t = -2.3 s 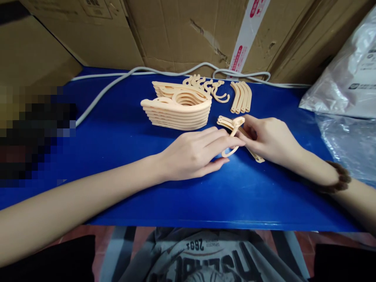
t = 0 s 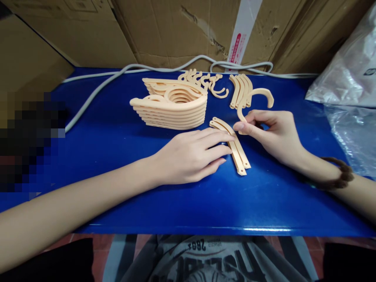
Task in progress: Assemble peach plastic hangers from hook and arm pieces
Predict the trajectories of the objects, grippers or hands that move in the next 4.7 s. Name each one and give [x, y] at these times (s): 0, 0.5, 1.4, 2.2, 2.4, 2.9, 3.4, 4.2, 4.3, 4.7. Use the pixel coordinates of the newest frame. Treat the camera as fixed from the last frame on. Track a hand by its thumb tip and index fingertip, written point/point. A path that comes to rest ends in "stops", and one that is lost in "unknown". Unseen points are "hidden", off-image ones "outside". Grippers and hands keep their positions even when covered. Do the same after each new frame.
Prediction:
peach plastic hanger hook: [250, 100] [243, 114] [250, 107] [251, 110] [252, 107] [258, 104] [259, 102] [256, 107] stops
curved peach hanger arm: [231, 144] [229, 150] [216, 137] [215, 143] [220, 139] [222, 140] [224, 139] [214, 144] [214, 144] [213, 140]
left hand: [224, 158]/[230, 153] [224, 161]/[234, 150] [222, 156]/[207, 159] [222, 159]/[219, 141] [222, 160]/[222, 142] [217, 154]/[225, 143] [219, 156]/[228, 143] [219, 148]/[230, 138] [219, 147]/[229, 141] [221, 149]/[233, 138]
right hand: [234, 125]/[238, 133] [234, 121]/[233, 134] [241, 121]/[239, 127] [235, 124]/[244, 121] [237, 123]/[246, 119] [240, 119]/[257, 113] [241, 116]/[255, 103] [238, 125]/[251, 117] [238, 126]/[250, 119] [241, 124]/[244, 122]

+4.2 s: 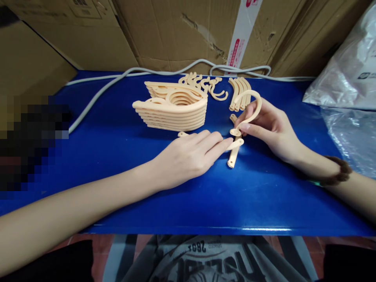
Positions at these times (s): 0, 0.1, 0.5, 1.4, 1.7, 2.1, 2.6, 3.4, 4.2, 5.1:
peach plastic hanger hook: [254, 110] [253, 111] [253, 112] [252, 109] [250, 111] [248, 114] [245, 120] [245, 122] [247, 121] [245, 128]
curved peach hanger arm: [214, 146] [214, 146] [213, 141] [201, 139] [200, 137] [201, 138] [204, 141] [201, 141] [197, 139] [193, 157]
left hand: [219, 149]/[230, 140] [219, 148]/[229, 143] [220, 150]/[233, 139] [219, 145]/[232, 131] [221, 146]/[227, 129] [215, 146]/[234, 130] [220, 151]/[240, 136] [217, 150]/[233, 140] [215, 145]/[231, 135] [224, 151]/[222, 153]
right hand: [237, 127]/[249, 119] [237, 128]/[248, 121] [240, 126]/[243, 124] [247, 120]/[243, 103] [243, 123]/[239, 104] [242, 124]/[238, 105] [240, 134]/[234, 114] [237, 134]/[236, 116] [235, 134]/[236, 114] [245, 142]/[241, 126]

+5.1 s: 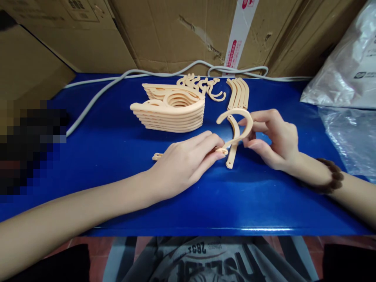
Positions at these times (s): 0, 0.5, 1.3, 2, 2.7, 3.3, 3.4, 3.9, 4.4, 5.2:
peach plastic hanger hook: [242, 128] [226, 125] [218, 115] [217, 119] [218, 122] [222, 125] [222, 125] [223, 128] [220, 126] [226, 128]
curved peach hanger arm: [191, 158] [198, 170] [191, 162] [190, 164] [190, 165] [191, 164] stops
curved peach hanger arm: [236, 141] [235, 142] [240, 142] [238, 134] [248, 148] [250, 144] [251, 143] [254, 143] [254, 147] [254, 154]
left hand: [222, 152]/[221, 153] [227, 151]/[224, 149] [220, 141]/[220, 138] [218, 143]/[218, 142] [225, 139]/[222, 146] [219, 144]/[226, 145] [219, 142]/[226, 145] [220, 149]/[225, 153] [222, 151]/[221, 156] [219, 150]/[221, 163]
right hand: [242, 142]/[238, 127] [232, 131]/[233, 134] [232, 138]/[229, 136] [237, 136]/[239, 137] [225, 156]/[232, 149] [225, 151]/[230, 146] [225, 149]/[231, 145] [227, 149]/[231, 144] [224, 154]/[233, 149] [226, 158]/[231, 159]

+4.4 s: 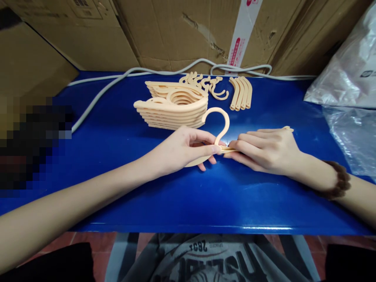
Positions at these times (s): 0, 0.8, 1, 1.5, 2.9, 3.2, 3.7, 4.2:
peach plastic hanger hook: [223, 125] [229, 127] [236, 131] [234, 132] [238, 114] [236, 123] stops
curved peach hanger arm: [194, 162] [196, 162] [188, 162] [185, 153] [229, 157] [228, 152] [229, 150] [218, 148]
curved peach hanger arm: [257, 146] [257, 153] [257, 150] [250, 136] [240, 108] [237, 118] stops
left hand: [225, 150]/[224, 155] [222, 149]/[223, 162] [221, 158]/[228, 151] [220, 158]/[211, 153] [222, 163]/[222, 155] [216, 152]/[214, 150] [213, 151]/[223, 144] [222, 151]/[226, 149]
right hand: [227, 153]/[236, 148] [229, 156]/[234, 158] [230, 158]/[234, 156] [230, 162]/[244, 142] [246, 124]/[242, 124] [247, 125]/[239, 112] [247, 126]/[239, 116] [225, 156]/[224, 145]

